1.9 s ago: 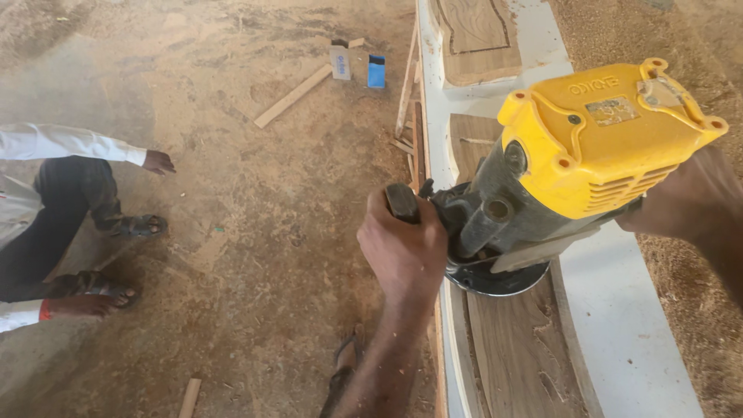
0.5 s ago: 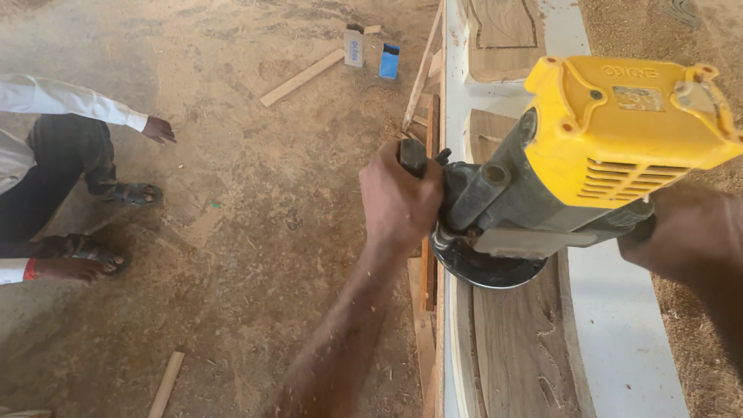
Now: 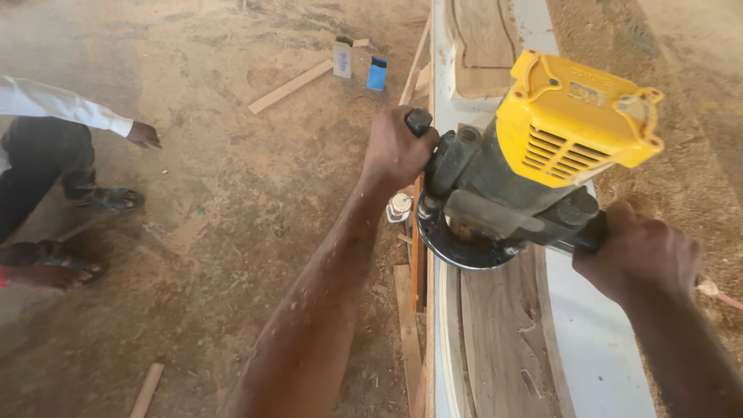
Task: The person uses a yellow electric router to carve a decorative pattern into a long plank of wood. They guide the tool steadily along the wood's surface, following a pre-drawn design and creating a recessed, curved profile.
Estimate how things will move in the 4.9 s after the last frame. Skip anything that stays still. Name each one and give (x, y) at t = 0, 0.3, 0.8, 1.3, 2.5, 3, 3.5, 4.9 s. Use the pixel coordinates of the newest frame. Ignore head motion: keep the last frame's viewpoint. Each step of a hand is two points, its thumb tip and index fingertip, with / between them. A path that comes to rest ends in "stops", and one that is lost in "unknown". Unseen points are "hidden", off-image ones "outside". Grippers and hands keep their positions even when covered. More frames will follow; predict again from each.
yellow and black electric router: (532, 160) (524, 148) (530, 178) (546, 194) (540, 217) (528, 224) (526, 225) (552, 215)
left hand: (432, 133)/(421, 138) (443, 119)/(432, 124) (428, 149)/(420, 157) (447, 160)/(439, 163) (408, 182)/(405, 188) (387, 190)/(386, 198) (380, 193)/(377, 201) (399, 190)/(394, 194)
right hand: (582, 245)/(607, 239) (583, 225)/(600, 211) (581, 251)/(603, 242) (597, 278)/(620, 275) (593, 284)/(612, 261) (587, 277)/(603, 270) (589, 279)/(615, 278) (605, 274)/(609, 206)

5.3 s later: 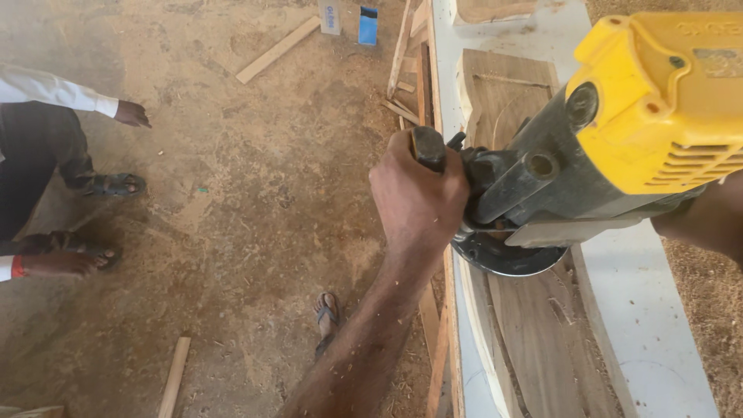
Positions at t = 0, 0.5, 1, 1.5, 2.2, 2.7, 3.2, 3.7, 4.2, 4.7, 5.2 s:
yellow and black electric router: (601, 151) (604, 146) (597, 149) (600, 145) (588, 148) (580, 148) (573, 134) (549, 138) (541, 151) (546, 150) (555, 149)
left hand: (442, 153)/(432, 155) (449, 149)/(441, 151) (447, 152)/(437, 150) (448, 150)/(434, 147) (438, 150)/(431, 153) (433, 146)/(427, 151) (431, 137)/(422, 144) (418, 136)/(414, 141) (427, 143)/(419, 152) (421, 144)/(420, 154) (430, 140)/(427, 155)
right hand: (641, 203)/(644, 139) (639, 197)/(643, 142) (634, 189)/(639, 144) (632, 184)/(638, 148) (630, 178)/(638, 152) (630, 182)/(640, 166) (631, 211)/(658, 188) (626, 216)/(642, 204) (628, 215)/(645, 198) stops

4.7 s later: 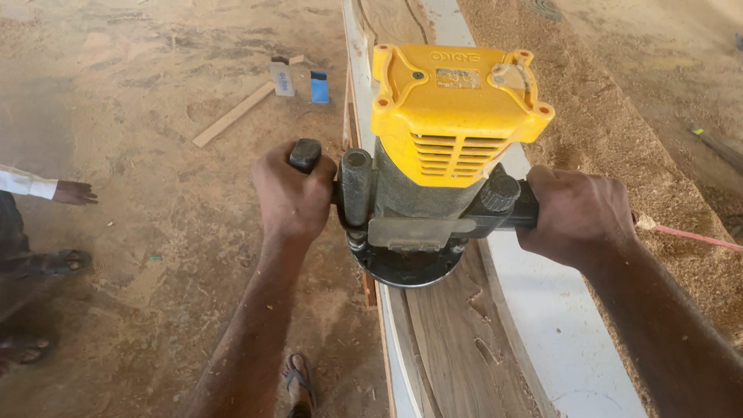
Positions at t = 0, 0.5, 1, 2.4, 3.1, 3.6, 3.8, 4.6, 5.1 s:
yellow and black electric router: (439, 165) (447, 164) (452, 163) (449, 171) (441, 165) (449, 162) (453, 159) (465, 154) (462, 156)
left hand: (320, 164)/(322, 174) (327, 159)/(327, 173) (338, 153)/(336, 165) (315, 169)/(316, 184) (311, 165)/(314, 174) (318, 157)/(318, 169) (321, 155)/(322, 172) (334, 151)/(331, 157) (326, 156)/(324, 166)
right hand: (529, 223)/(544, 208) (532, 224)/(543, 207) (536, 225)/(549, 213) (533, 211)/(537, 190) (529, 215)/(540, 198) (533, 213)/(539, 192) (534, 214)/(542, 192) (548, 215)/(556, 195) (545, 218)/(551, 195)

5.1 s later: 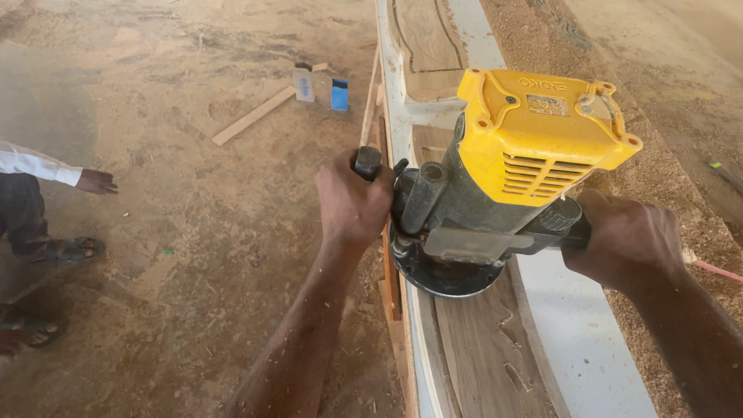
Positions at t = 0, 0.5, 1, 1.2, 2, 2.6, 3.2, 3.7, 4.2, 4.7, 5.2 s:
yellow and black electric router: (505, 182) (501, 185) (499, 190) (498, 192) (493, 204) (498, 176) (514, 167) (507, 166) (508, 172) (495, 154) (494, 172)
left hand: (379, 171)/(375, 180) (375, 174)/(370, 184) (371, 178)/(369, 191) (370, 178)/(366, 189) (364, 186)/(364, 197) (377, 164)/(374, 176) (401, 151)/(394, 155) (404, 148)/(393, 150) (402, 152)/(393, 156) (396, 137)/(387, 140) (391, 157)/(382, 157)
right hand: (577, 249)/(585, 228) (571, 246)/(577, 222) (567, 247)/(575, 220) (568, 244)/(575, 220) (571, 251)/(580, 240) (566, 251)/(580, 230) (578, 238)/(595, 226) (572, 242)/(588, 221) (570, 239)/(592, 227) (557, 222)/(574, 205) (555, 237)/(576, 221)

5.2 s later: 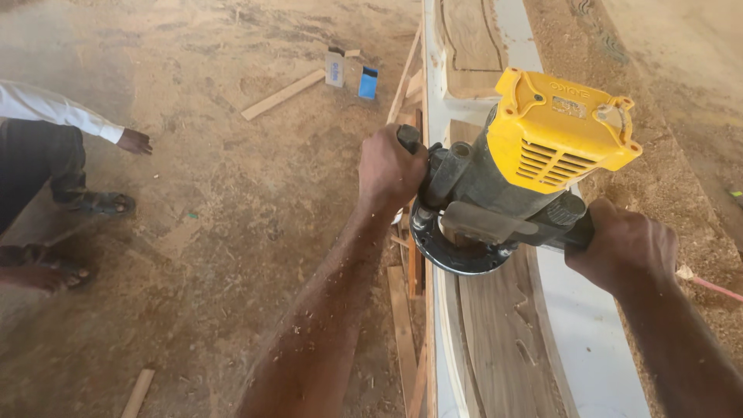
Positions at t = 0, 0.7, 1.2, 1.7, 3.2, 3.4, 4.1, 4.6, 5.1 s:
yellow and black electric router: (518, 172) (520, 161) (512, 141) (516, 158) (525, 209) (530, 207) (523, 203) (525, 232) (540, 256)
left hand: (419, 144)/(410, 144) (424, 133)/(413, 134) (426, 118)/(416, 122) (417, 134)/(407, 136) (430, 171)/(423, 171) (435, 168)/(424, 170) (434, 163)/(424, 166) (428, 197)/(418, 193) (432, 224)/(420, 215)
right hand: (569, 244)/(593, 231) (573, 229)/(597, 220) (568, 200)/(585, 187) (570, 224)/(590, 209) (590, 302)/(611, 290) (590, 311)/(613, 296) (580, 290)/(602, 279) (587, 303)/(605, 296) (599, 314)/(614, 311)

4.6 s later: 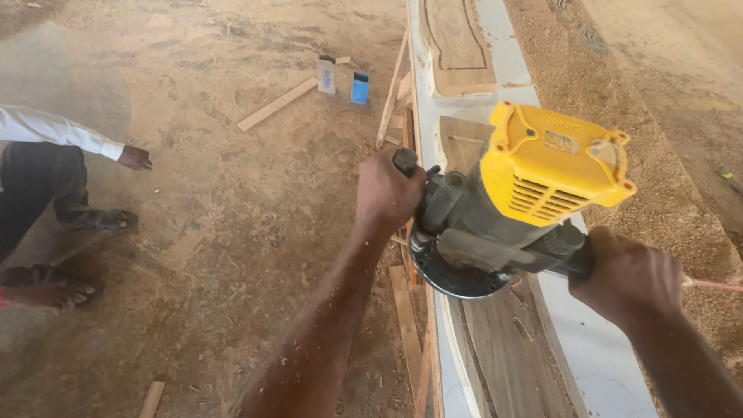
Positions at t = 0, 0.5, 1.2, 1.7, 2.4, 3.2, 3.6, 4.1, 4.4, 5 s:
yellow and black electric router: (514, 201) (529, 222) (523, 203) (522, 203) (523, 201) (525, 196) stops
left hand: (420, 171)/(411, 170) (425, 195)/(414, 189) (416, 178)/(407, 174) (420, 178)/(412, 175) (417, 178)/(411, 183) (417, 172)/(412, 179) (416, 167)/(409, 171) (413, 171)/(411, 176) (417, 171)/(411, 176) (416, 166)/(410, 172)
right hand: (578, 267)/(595, 260) (591, 277)/(605, 274) (581, 265)/(599, 263) (579, 267)/(599, 260) (573, 263)/(589, 243) (581, 245)/(587, 230) (572, 244)/(587, 225) (574, 242)/(587, 230) (576, 249)/(589, 230) (580, 239)/(587, 234)

